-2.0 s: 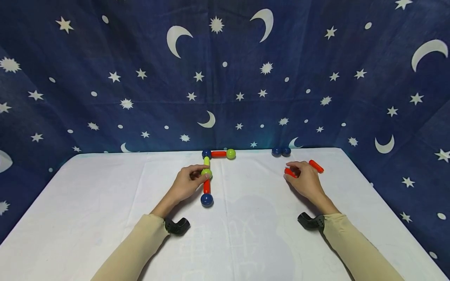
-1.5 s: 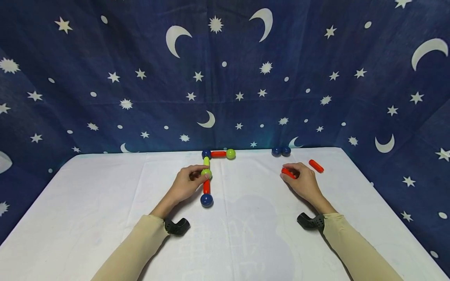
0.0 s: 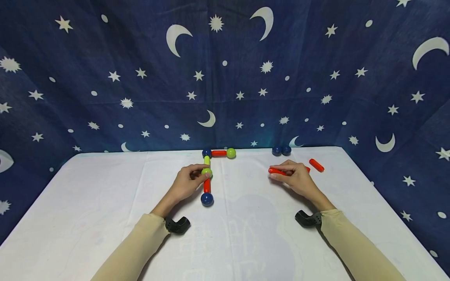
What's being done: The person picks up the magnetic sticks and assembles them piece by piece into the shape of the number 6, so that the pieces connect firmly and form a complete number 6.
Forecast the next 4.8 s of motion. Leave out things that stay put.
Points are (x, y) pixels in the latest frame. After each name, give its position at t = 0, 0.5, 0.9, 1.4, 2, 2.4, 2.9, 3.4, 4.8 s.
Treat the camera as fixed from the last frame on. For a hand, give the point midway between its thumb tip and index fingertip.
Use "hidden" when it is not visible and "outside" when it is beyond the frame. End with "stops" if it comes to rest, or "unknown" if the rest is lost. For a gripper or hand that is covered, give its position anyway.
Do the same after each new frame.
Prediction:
red magnetic stick: (277, 172) (235, 170) (222, 170) stops
red magnetic stick: (304, 169) (304, 169) (304, 169) (304, 169) (304, 169) (304, 169) (301, 168) (301, 168) (229, 188)
right hand: (272, 174) (230, 173) (216, 174) (225, 170) (286, 161) (304, 163) (305, 168) (305, 169) (229, 190)

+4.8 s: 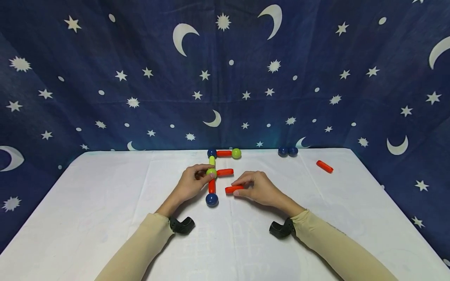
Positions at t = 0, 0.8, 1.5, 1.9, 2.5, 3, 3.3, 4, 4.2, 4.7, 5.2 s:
red magnetic stick: (234, 189) (227, 200) stops
blue magnetic ball: (283, 152) (283, 152) (283, 152) (283, 152) (277, 157) (266, 158) (246, 168) (239, 171) stops
right hand: (234, 191) (231, 197) (280, 149) (282, 153) (279, 156) (267, 159) (247, 169) (241, 173) (241, 173) (254, 165) (293, 153)

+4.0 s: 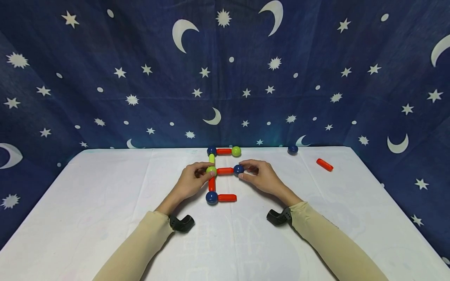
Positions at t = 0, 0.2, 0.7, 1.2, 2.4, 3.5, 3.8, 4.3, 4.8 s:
red magnetic stick: (325, 165) (325, 165) (325, 165) hidden (325, 163) (314, 154) (299, 154) (273, 162) (250, 177)
right hand: (241, 171) (241, 171) (254, 163) (293, 151) (323, 163) (313, 154) (299, 154) (272, 159) (247, 174)

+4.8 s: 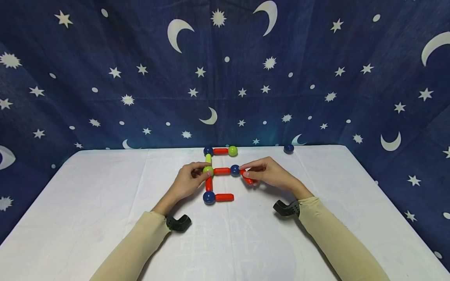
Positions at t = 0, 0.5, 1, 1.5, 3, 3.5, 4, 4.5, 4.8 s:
red magnetic stick: (247, 176) (240, 179) stops
blue magnetic ball: (288, 148) (288, 148) (288, 148) (288, 148) (287, 151) (283, 153) (262, 160) (245, 169) (243, 182)
right hand: (244, 173) (238, 175) (234, 181) (238, 177) (288, 150) (282, 152) (261, 159) (244, 171) (241, 183)

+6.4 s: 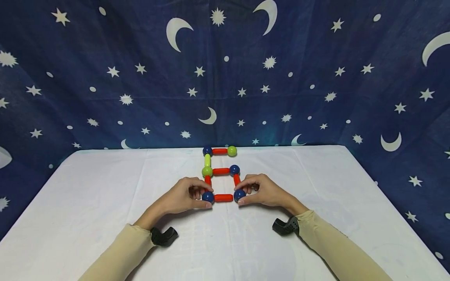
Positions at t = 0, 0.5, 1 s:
right hand: (238, 198) (238, 198) (239, 170)

